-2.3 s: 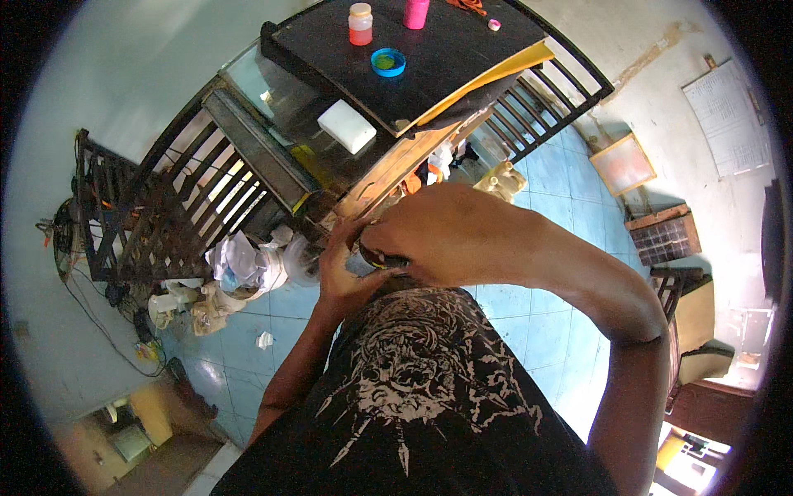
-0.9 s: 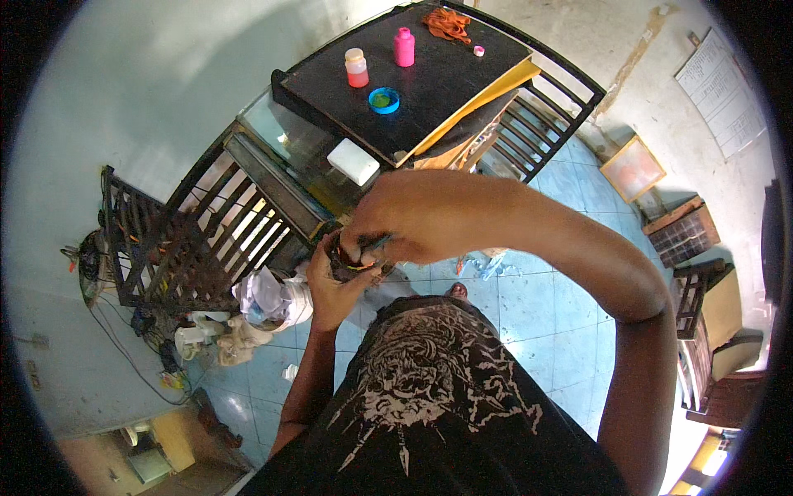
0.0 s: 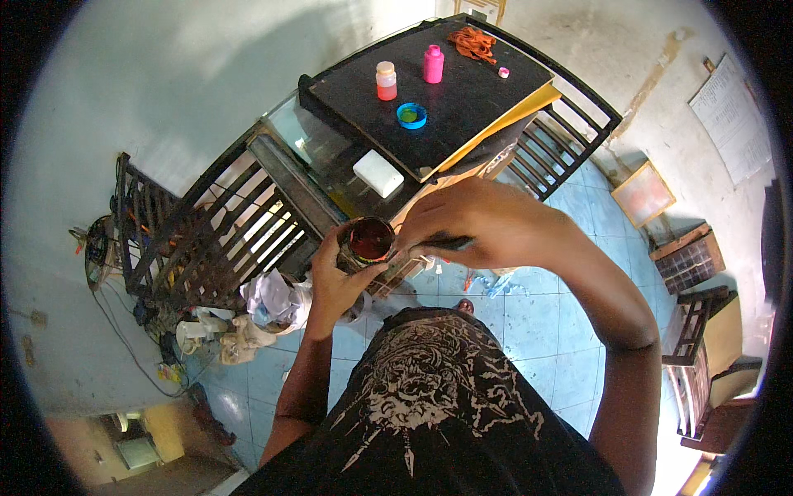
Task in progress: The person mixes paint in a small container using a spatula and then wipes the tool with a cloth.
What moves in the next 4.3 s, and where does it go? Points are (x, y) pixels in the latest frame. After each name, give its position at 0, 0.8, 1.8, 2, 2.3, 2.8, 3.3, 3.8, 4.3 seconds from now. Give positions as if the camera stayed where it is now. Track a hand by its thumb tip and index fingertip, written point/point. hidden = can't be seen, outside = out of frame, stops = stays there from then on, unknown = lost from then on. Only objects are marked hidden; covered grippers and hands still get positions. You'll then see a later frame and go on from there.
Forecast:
small black paint jar: (364, 244) (361, 235) (379, 243) (385, 243) (370, 235) (389, 228) (370, 223) (389, 222) (383, 221)
long flat black spatula: (436, 244) (460, 254) (490, 231) (448, 226) (441, 237) (435, 231) (469, 262) (417, 206) (476, 210)
left hand: (383, 262)/(361, 230) (380, 256)/(354, 225) (390, 259)/(355, 231) (402, 258)/(369, 231) (393, 250)/(358, 228) (408, 249)/(378, 218) (389, 246)/(363, 217) (414, 239)/(377, 213) (402, 242)/(368, 214)
right hand: (438, 254)/(407, 246) (495, 279)/(476, 258) (531, 230)/(525, 226) (495, 231)/(487, 229) (482, 245)/(475, 243) (463, 267)/(459, 255) (508, 301)/(501, 287) (471, 228)/(460, 225) (516, 229)/(504, 221)

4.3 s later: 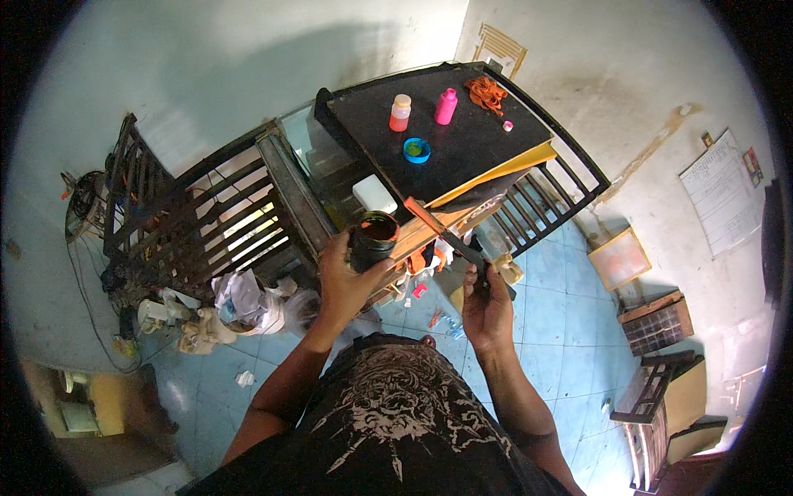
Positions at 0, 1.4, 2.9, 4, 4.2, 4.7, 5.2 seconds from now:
small black paint jar: (373, 241) (366, 217) (358, 145) (379, 137) stops
long flat black spatula: (460, 246) (535, 267) (554, 234) (597, 238) (604, 185) (546, 207) (560, 339)
orange cloth rag: (486, 94) (486, 94) (486, 94) (463, 72) (509, 84) (548, 207) (549, 277)
left hand: (387, 263)/(360, 232) (372, 229)/(351, 191) (379, 158)/(360, 137) (480, 64)/(476, 62) (520, 68)/(523, 70) (557, 192)/(558, 195) (559, 255)/(558, 249)
right hand: (494, 268)/(483, 260) (547, 291)/(540, 285) (568, 257)/(562, 251) (606, 264)/(602, 260) (614, 217)/(611, 210) (558, 239)/(554, 233) (566, 367)/(564, 358)

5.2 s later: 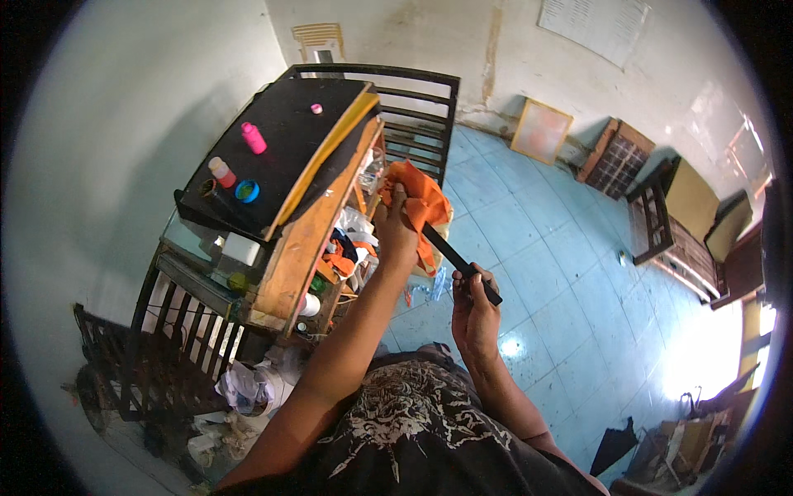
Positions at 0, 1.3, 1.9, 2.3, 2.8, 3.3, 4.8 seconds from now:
long flat black spatula: (451, 254) (576, 361) (568, 361) (566, 358) (565, 360) (562, 365) (535, 363)
orange cloth rag: (418, 205) (545, 354) (538, 357) (537, 360) (538, 362) (525, 365) (525, 355)
left hand: (389, 184)/(394, 178) (564, 343)/(561, 342) (551, 334)/(550, 339) (551, 337)/(545, 353) (558, 348)/(553, 356) (544, 349)/(540, 357) (545, 371)/(539, 352)
right hand: (479, 276)/(472, 268) (589, 383)/(589, 376) (587, 378)/(581, 372) (587, 368)/(581, 364) (587, 369)/(580, 366) (591, 371)/(575, 369) (543, 386)/(534, 392)

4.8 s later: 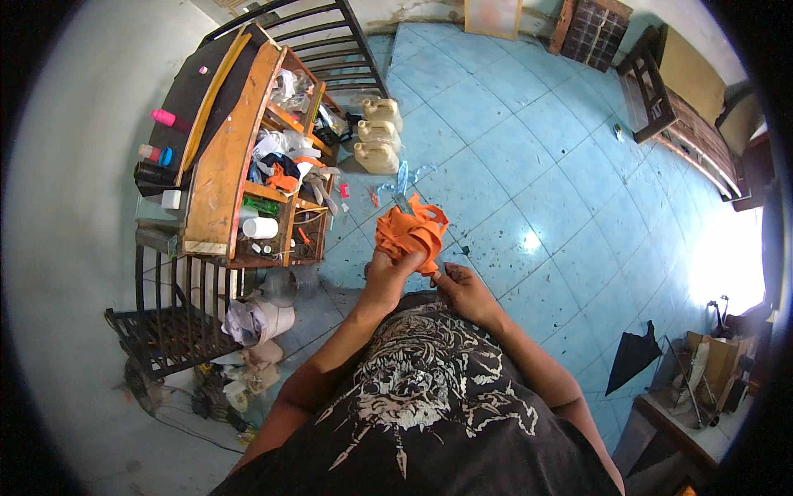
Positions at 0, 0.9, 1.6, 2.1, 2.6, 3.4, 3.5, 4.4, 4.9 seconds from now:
long flat black spatula: (419, 242) (453, 244) (448, 248) (453, 253) (449, 252) (441, 241) (439, 240) (426, 246) (421, 254)
orange cloth rag: (411, 233) (384, 205) (435, 235) (435, 218) (424, 233) (439, 241) (439, 241) (393, 199) (398, 201)
left hand: (413, 249)/(412, 226) (384, 194)/(380, 186) (447, 229)/(433, 238) (441, 205)/(427, 222) (420, 196)/(414, 225) (448, 245)/(443, 236) (444, 237)/(440, 230) (368, 170)/(383, 164) (379, 183)/(385, 176)
right hand: (434, 272)/(429, 280) (468, 273)/(474, 295) (465, 277)/(475, 300) (474, 277)/(480, 303) (472, 275)/(476, 311) (458, 267)/(461, 302) (456, 268)/(459, 303) (451, 265)/(458, 303) (444, 266)/(451, 305)

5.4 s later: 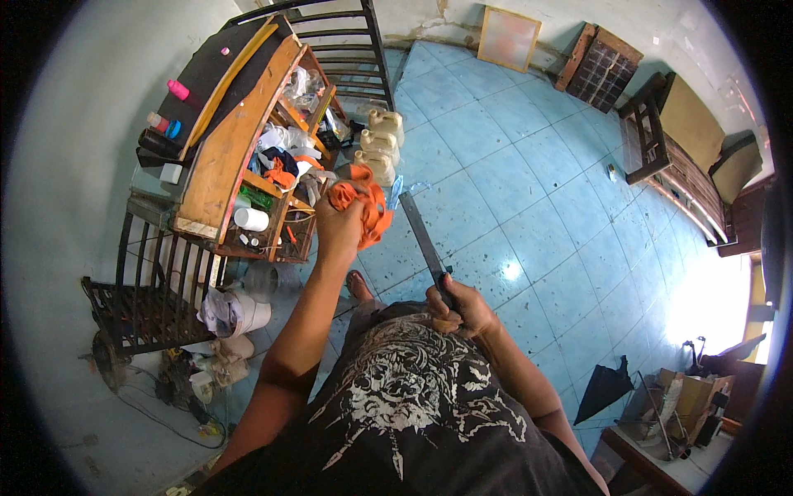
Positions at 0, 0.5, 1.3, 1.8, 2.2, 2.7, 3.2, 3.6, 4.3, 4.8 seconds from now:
long flat black spatula: (428, 248) (432, 244) (429, 248) (475, 247) (489, 279) (466, 265) (444, 222) (379, 175) (244, 423) (331, 487)
orange cloth rag: (363, 207) (402, 245) (418, 241) (343, 254) (299, 254) (273, 249) (268, 246) (264, 245) (264, 245) hidden
left hand: (365, 197)/(363, 186) (394, 212)/(404, 230) (418, 231)/(421, 219) (321, 239)/(332, 239) (281, 252)/(289, 249) (258, 247)/(265, 245) (249, 245)/(251, 242) (263, 295)/(270, 293) (243, 426)/(247, 420) (327, 495)/(331, 493)
right hand: (450, 270)/(446, 310) (455, 268)/(451, 308) (444, 270)/(436, 305) (484, 263)/(466, 276) (493, 292)/(494, 293) (473, 287)/(474, 281) (456, 238)/(458, 235) (389, 175)/(393, 176) (239, 405)/(243, 404) (225, 415)/(228, 409)

